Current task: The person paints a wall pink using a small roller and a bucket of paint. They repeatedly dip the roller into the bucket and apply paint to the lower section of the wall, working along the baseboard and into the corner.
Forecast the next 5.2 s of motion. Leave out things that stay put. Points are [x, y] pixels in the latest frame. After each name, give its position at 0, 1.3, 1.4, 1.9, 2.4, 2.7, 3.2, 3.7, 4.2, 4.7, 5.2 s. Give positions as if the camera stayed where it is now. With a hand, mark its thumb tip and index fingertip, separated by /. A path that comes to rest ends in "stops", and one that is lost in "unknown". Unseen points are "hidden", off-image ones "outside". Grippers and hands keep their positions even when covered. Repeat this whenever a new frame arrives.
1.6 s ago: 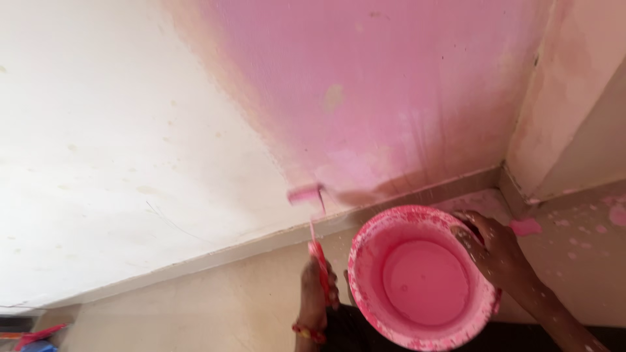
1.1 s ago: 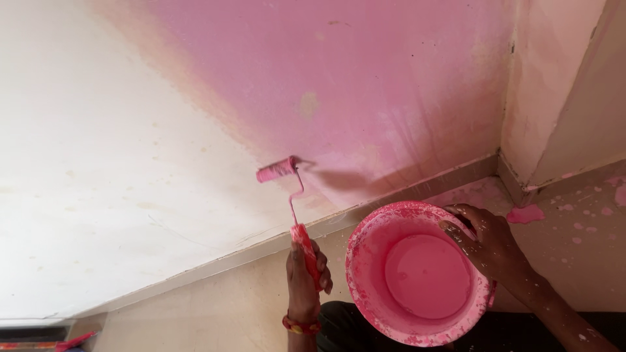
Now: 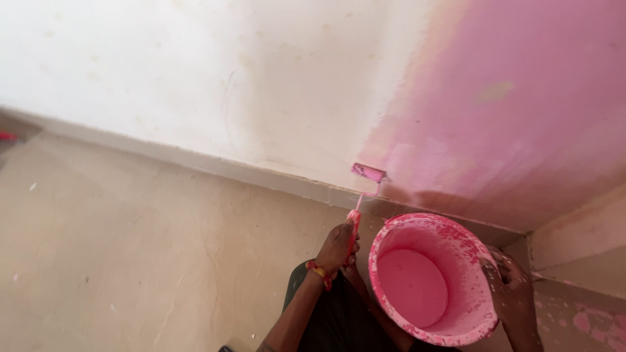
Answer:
small paint roller with red handle: [360, 201] [360, 201] [359, 203] [364, 206] [375, 194] [397, 230] [377, 178] [435, 75] [388, 148] [390, 133] [395, 104]
pink paint bucket: [432, 280] [437, 281] [438, 282] [436, 283] [428, 283] [418, 284] [414, 282] [413, 279] stops
left hand: [350, 220]/[357, 238] [349, 220]/[357, 240] [348, 221]/[356, 242] [353, 222]/[358, 244] [355, 223]/[353, 230] [371, 249]/[352, 236] [355, 209]/[360, 211] [413, 120]/[413, 131] [375, 174]/[380, 191] [379, 163]/[385, 177] [383, 139]/[390, 158]
right hand: [481, 257]/[481, 241] [484, 262]/[485, 250] [485, 262]/[486, 250] [484, 263]/[485, 252] [477, 263]/[482, 253] [470, 268]/[475, 258] [463, 265]/[471, 255] [461, 259]/[469, 249] stops

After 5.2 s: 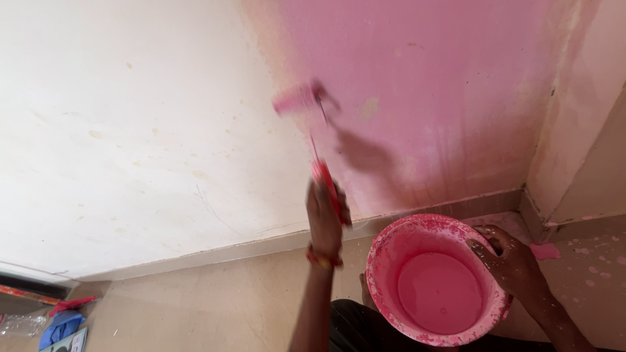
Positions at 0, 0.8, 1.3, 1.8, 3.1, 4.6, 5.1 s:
small paint roller with red handle: [314, 149] [321, 181] [320, 184] [338, 220] [320, 151] [310, 212] [366, 205]
left hand: [317, 181]/[337, 190] [320, 208]/[338, 218] [322, 213]/[339, 220] [335, 240]/[348, 256] [315, 182]/[331, 193] [297, 233]/[279, 231] [354, 222]/[334, 217]

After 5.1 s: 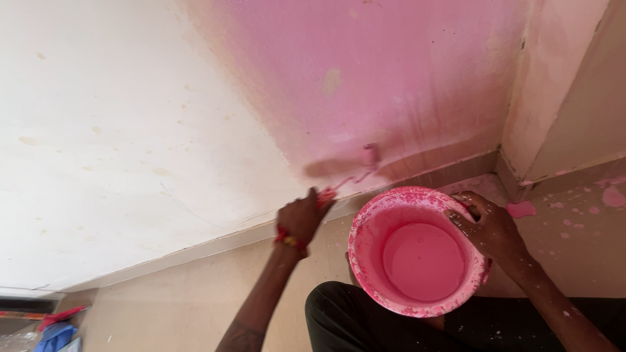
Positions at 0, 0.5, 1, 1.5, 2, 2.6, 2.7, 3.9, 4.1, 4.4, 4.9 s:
small paint roller with red handle: [344, 182] [316, 188] [317, 190] [337, 177] [314, 184] [307, 182] [281, 193] [267, 193] [287, 184] [385, 138] [253, 191]
left hand: [334, 201]/[313, 198] [303, 208]/[284, 205] [308, 212]/[288, 212] [328, 198]/[306, 193] [306, 205]/[287, 204] [299, 203]/[279, 200] [275, 215]/[256, 219] [260, 220]/[242, 228] [281, 207]/[261, 212] [372, 162]/[346, 162] [250, 215]/[232, 219]

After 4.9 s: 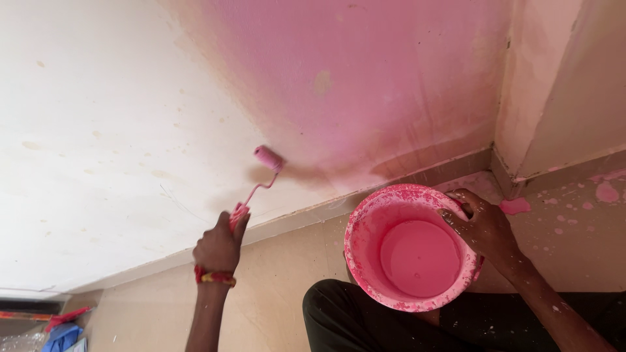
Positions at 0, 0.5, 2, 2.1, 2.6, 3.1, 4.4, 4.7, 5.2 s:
small paint roller with red handle: [252, 192] [359, 139] [370, 126] [339, 140] [279, 170] [373, 123] [325, 134] [241, 175] [362, 112]
left hand: [250, 216]/[232, 220] [346, 167]/[324, 163] [356, 150]/[330, 149] [324, 166]/[302, 165] [270, 193]/[249, 197] [357, 150]/[332, 150] [308, 163]/[285, 158] [234, 201]/[214, 212] [347, 138]/[321, 136]

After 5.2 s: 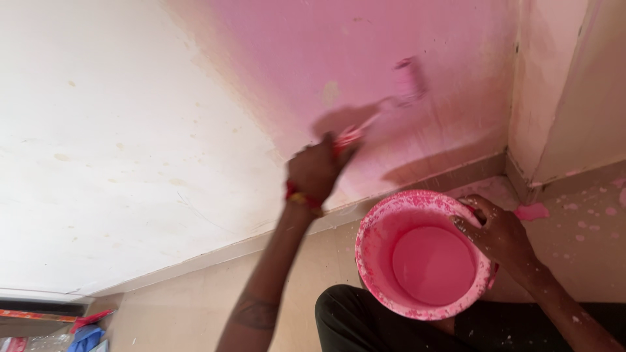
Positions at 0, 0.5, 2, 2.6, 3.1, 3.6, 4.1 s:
small paint roller with red handle: [372, 119] [268, 170] [241, 169] [337, 108] [221, 179] [359, 97] [272, 138]
left hand: [358, 146]/[332, 144] [257, 195]/[238, 199] [230, 196]/[211, 204] [321, 139]/[297, 139] [210, 206]/[193, 221] [343, 127]/[316, 130] [260, 166]/[240, 174]
right hand: [455, 220]/[463, 200] [450, 223]/[456, 205] [447, 222]/[453, 205] [451, 223]/[458, 202] [446, 223]/[453, 207] stops

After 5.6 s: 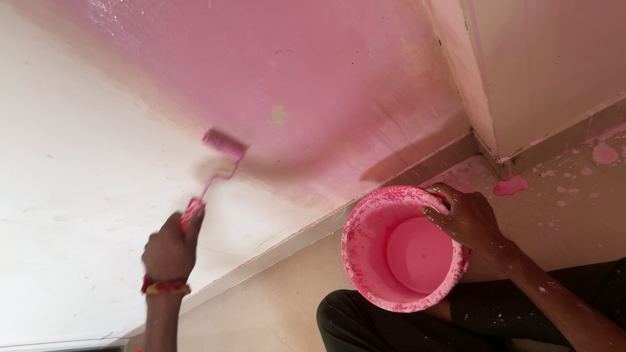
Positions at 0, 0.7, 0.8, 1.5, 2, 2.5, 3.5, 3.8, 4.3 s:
small paint roller with red handle: [209, 183] [270, 116] [239, 150] [278, 111] [288, 98] [210, 172] [213, 176] [257, 116] [258, 109]
pink paint bucket: [404, 248] [406, 250] [405, 250] [406, 249] [404, 249] [404, 248] [415, 246] [417, 245] [409, 245]
left hand: [200, 211]/[187, 228] [258, 148]/[240, 158] [229, 179]/[216, 192] [268, 142]/[251, 153] [274, 131]/[256, 143] [201, 198]/[185, 215] [207, 201]/[197, 221] [248, 147]/[231, 165] [246, 145]/[233, 157]
right hand: [424, 211]/[430, 191] [426, 214]/[429, 194] [425, 214]/[431, 194] [426, 211]/[430, 193] [423, 212]/[428, 192] [423, 211]/[427, 191] [435, 210]/[442, 192] [439, 210]/[443, 189] [429, 208]/[433, 188]

